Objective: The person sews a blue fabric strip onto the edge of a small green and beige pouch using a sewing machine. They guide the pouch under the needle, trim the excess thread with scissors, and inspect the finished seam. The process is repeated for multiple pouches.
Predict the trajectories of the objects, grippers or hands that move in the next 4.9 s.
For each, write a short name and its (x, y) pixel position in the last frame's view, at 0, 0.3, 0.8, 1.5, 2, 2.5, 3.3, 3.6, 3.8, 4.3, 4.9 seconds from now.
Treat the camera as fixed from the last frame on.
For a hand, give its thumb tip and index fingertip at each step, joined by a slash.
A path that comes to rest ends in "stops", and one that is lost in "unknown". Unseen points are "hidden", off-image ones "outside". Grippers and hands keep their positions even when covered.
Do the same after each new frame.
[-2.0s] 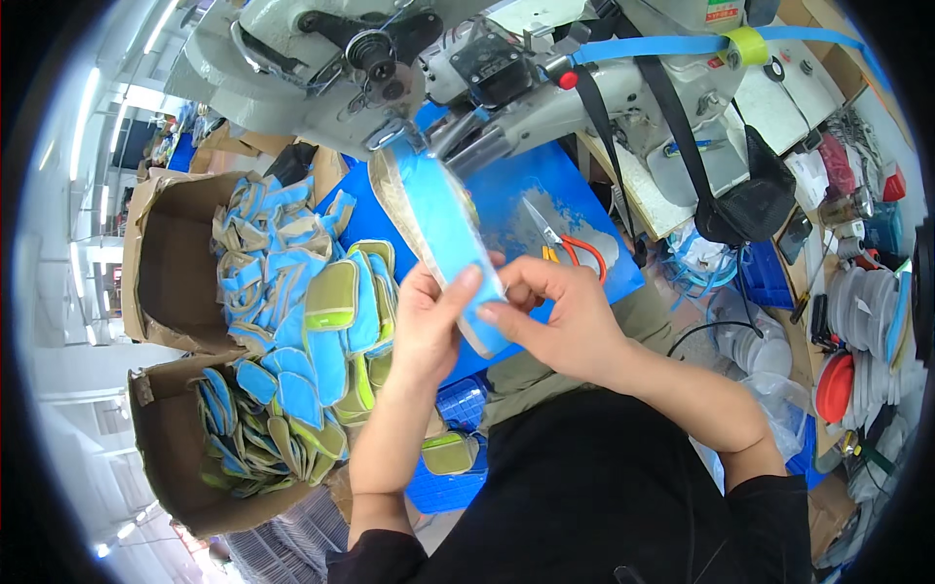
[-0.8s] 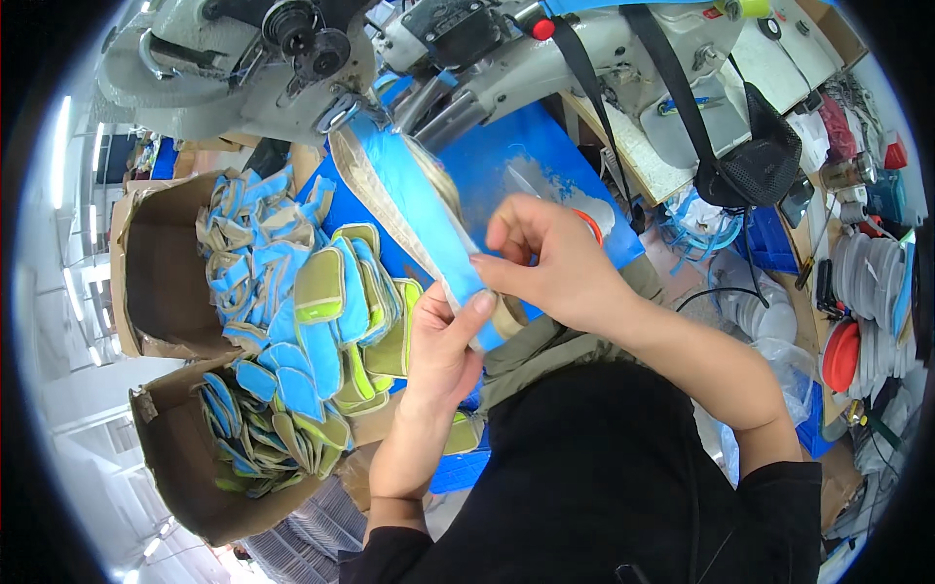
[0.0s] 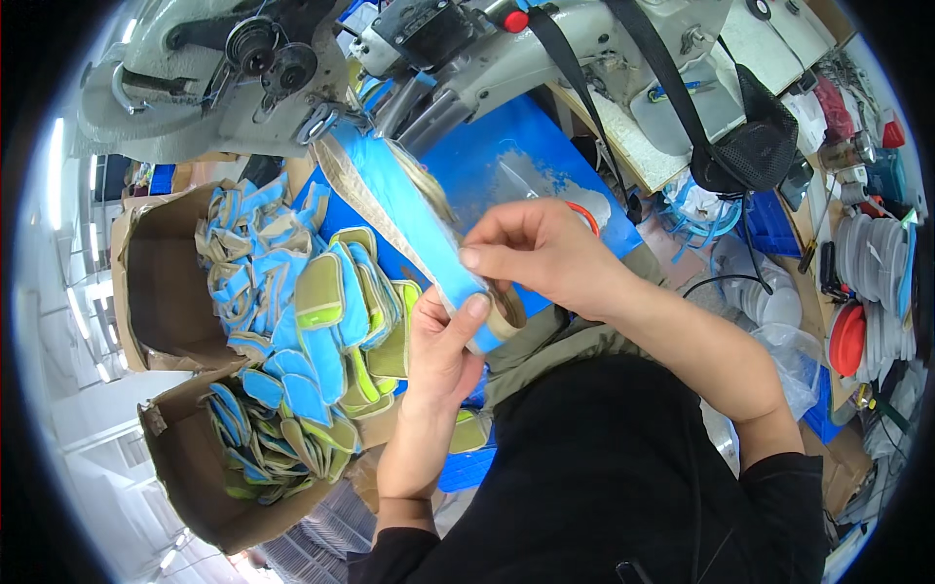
green and beige pouch with blue fabric strip: (418, 228) (418, 228) (415, 224) (410, 226) (399, 208) (407, 210) (401, 221) (386, 211) (395, 205) (390, 174) (384, 190)
left hand: (480, 304)/(485, 288) (478, 306)/(486, 279) (482, 303)/(488, 280) (461, 290)/(482, 268) (464, 293)/(475, 255) (376, 209)/(380, 199) (393, 200)/(384, 175) (363, 194)/(338, 187) (399, 205)/(381, 190) (421, 218)/(415, 191) (390, 178)/(376, 160)
right hand: (468, 260)/(471, 264) (474, 268)/(474, 250) (462, 260)/(473, 251) (502, 290)/(464, 258) (428, 233)/(420, 197) (437, 236)/(442, 240) (411, 248)/(421, 247) (421, 188)/(433, 160) (421, 201)/(421, 173) (435, 212)/(430, 191) (398, 179)/(403, 155)

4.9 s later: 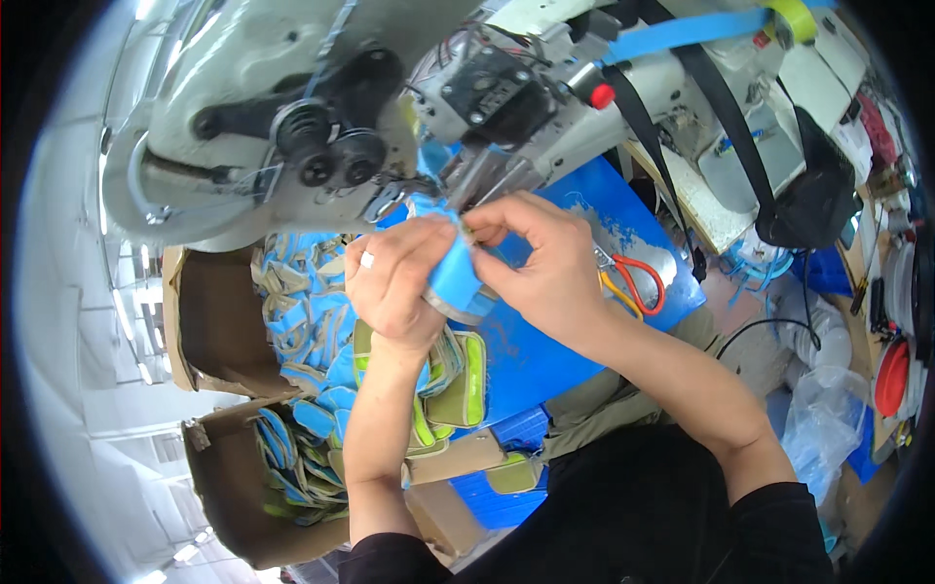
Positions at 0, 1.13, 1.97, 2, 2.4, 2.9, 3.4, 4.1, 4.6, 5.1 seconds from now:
green and beige pouch with blue fabric strip: (456, 263) (472, 268) (477, 271) (479, 269) (478, 269) (443, 294) (490, 283) (470, 277) (451, 294) (474, 286)
left hand: (461, 248)/(447, 232) (468, 259)/(466, 238) (473, 267)/(467, 249) (474, 266)/(470, 248) (469, 253)/(465, 235) (419, 252)/(398, 244) (488, 287)/(481, 256) (476, 268)/(456, 239) (447, 256)/(438, 242) (481, 281)/(467, 252)
right hand: (470, 250)/(475, 226) (481, 249)/(481, 230) (487, 262)/(484, 236) (491, 262)/(486, 236) (492, 256)/(480, 233) (482, 265)/(482, 235) (500, 273)/(491, 258) (483, 261)/(469, 239) (480, 267)/(472, 251) (492, 268)/(479, 254)

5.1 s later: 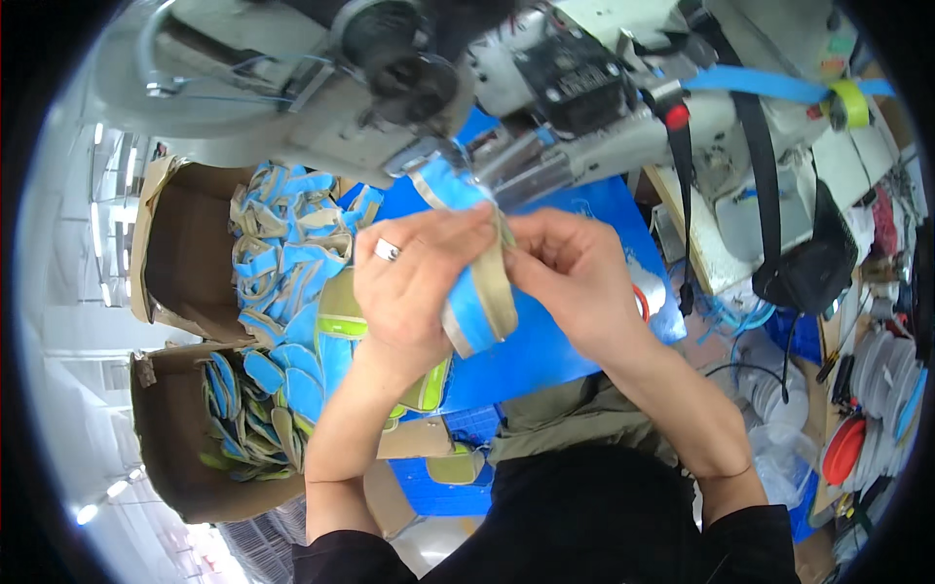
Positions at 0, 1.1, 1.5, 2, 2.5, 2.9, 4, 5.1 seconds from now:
green and beige pouch with blue fabric strip: (478, 270) (462, 266) (474, 260) (459, 240) (451, 246) (459, 237) (479, 255) (488, 270)
left hand: (486, 267)/(482, 233) (476, 250)/(464, 219) (477, 247)/(477, 217) (429, 228)/(454, 213) (427, 206)/(451, 198) (472, 221)/(457, 198) (492, 214)/(469, 188) (489, 209)/(472, 187)
right hand: (500, 255)/(489, 237) (484, 233)/(480, 220) (491, 230)/(485, 220) (483, 227)/(488, 205) (474, 243)/(489, 226) (489, 238)/(494, 220) (503, 244)/(498, 217) (518, 266)/(502, 239)

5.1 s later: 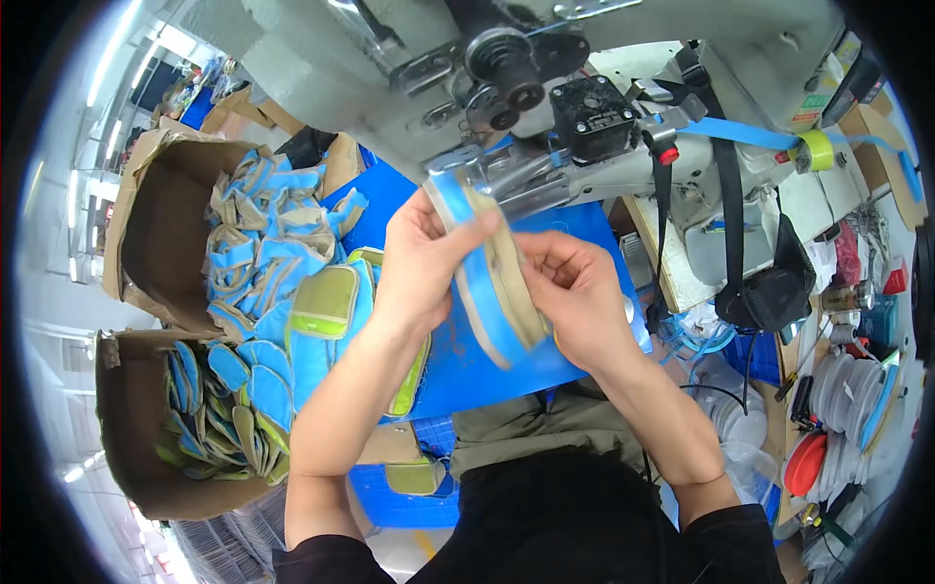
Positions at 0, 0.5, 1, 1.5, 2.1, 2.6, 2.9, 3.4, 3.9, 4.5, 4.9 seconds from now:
green and beige pouch with blue fabric strip: (485, 273) (472, 263) (467, 270) (475, 264) (488, 264) (487, 279) (481, 272) (479, 265) (484, 264) (480, 249) (478, 249)
left hand: (493, 218)/(477, 197) (450, 249)/(449, 245) (421, 246)/(467, 234) (485, 283)/(498, 252) (449, 167)/(456, 164) (478, 262)/(485, 239) (470, 249)/(481, 236) (492, 246)/(490, 238) (498, 240)/(494, 229) (489, 212)/(482, 202) (486, 215)/(482, 205)
right hand: (513, 271)/(500, 246) (512, 260)/(494, 239) (516, 270)/(520, 254) (503, 312)/(533, 320) (514, 318)/(554, 340) (551, 289)/(559, 305) (520, 278)/(522, 255) (520, 298)/(508, 285) (523, 311)/(521, 296) (518, 282)/(512, 262) (515, 280)/(511, 264)

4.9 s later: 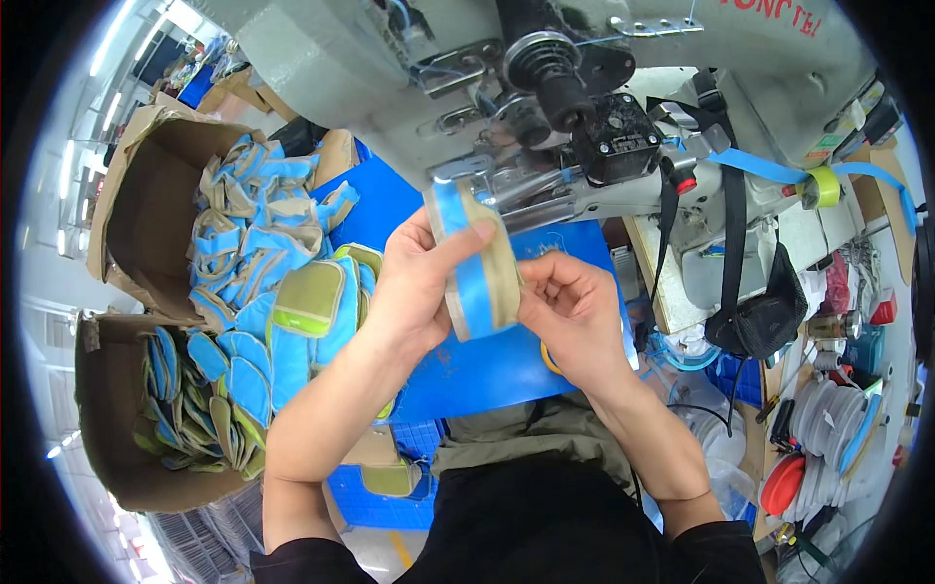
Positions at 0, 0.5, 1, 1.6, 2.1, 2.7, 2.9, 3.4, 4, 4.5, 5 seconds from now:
green and beige pouch with blue fabric strip: (475, 263) (471, 258) (470, 253) (467, 241) (460, 241) (459, 239) (454, 232) (460, 241) (459, 239) (463, 245) (469, 255)
left hand: (486, 228)/(482, 216) (491, 233)/(481, 216) (499, 237)/(493, 230) (489, 214)/(481, 207) (478, 238)/(477, 219) (483, 235)/(481, 215) (472, 249)/(471, 225) (485, 245)/(476, 218) (467, 232)/(468, 216) (482, 233)/(480, 215) (465, 242)/(459, 225)
right hand: (510, 297)/(508, 280) (507, 282)/(500, 260) (509, 277)/(501, 254) (499, 257)/(496, 237) (498, 262)/(501, 235) (498, 257)/(500, 233) (496, 260)/(500, 230) (496, 269)/(497, 234) (489, 264)/(495, 237) stops

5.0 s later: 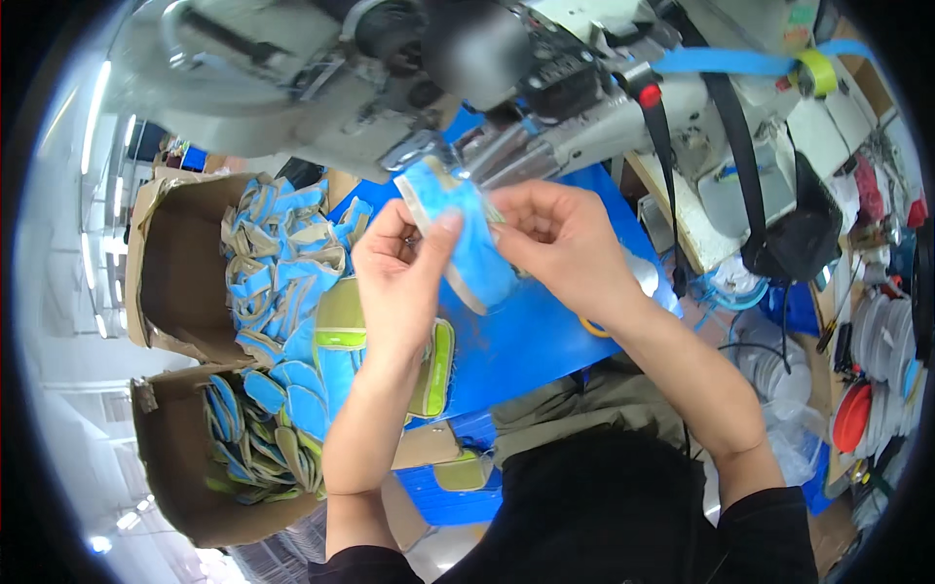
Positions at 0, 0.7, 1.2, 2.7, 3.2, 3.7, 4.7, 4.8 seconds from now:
left hand: (454, 222)/(447, 207) (426, 192)/(443, 190) (458, 192)/(462, 191) (419, 211)/(440, 202) (474, 217)/(464, 202) (462, 218)/(459, 202) (474, 226)/(461, 205) (479, 224)/(465, 203)
right hand: (492, 235)/(484, 214) (484, 251)/(480, 239) (496, 251)/(491, 239) (491, 246)/(481, 223) (498, 253)/(497, 232) (494, 238)/(493, 212) stops

